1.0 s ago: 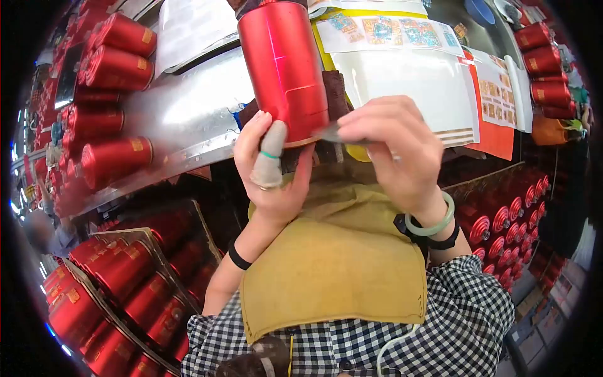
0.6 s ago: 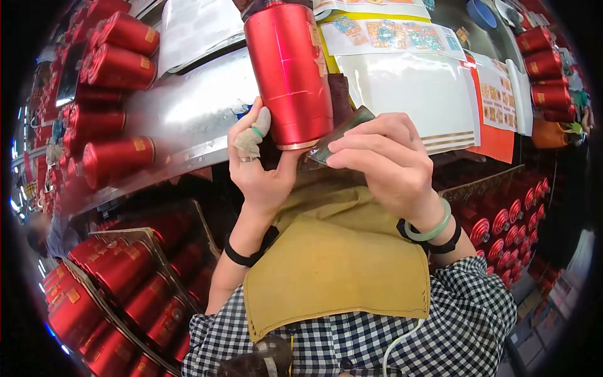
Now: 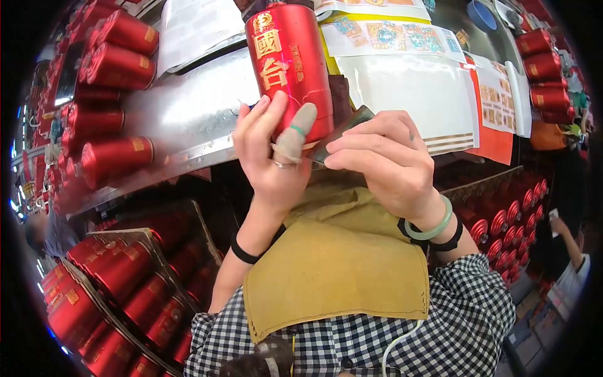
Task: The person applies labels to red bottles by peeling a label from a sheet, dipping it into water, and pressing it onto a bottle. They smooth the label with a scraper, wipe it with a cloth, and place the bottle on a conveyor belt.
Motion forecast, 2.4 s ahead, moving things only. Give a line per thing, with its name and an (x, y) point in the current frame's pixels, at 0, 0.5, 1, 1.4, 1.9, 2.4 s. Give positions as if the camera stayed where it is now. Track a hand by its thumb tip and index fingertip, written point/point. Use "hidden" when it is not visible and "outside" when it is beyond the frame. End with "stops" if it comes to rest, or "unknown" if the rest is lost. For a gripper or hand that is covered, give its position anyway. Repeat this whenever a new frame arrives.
red bottle with gold characters: (289, 72) (289, 75) (287, 76) (287, 73) (282, 79) (260, 95)
dark flat scraper: (339, 135) (342, 133) (337, 135) (335, 141) (317, 193) (343, 129)
left hand: (309, 131)/(292, 103) (301, 137)/(279, 112) (289, 140)/(264, 112) (295, 139)/(258, 106) (285, 147)/(252, 110) (226, 201)/(219, 192)
right hand: (352, 164)/(340, 158) (359, 163)/(348, 154) (352, 161)/(340, 155) (358, 150)/(342, 150) (335, 187)/(322, 186) (355, 128)/(345, 106)

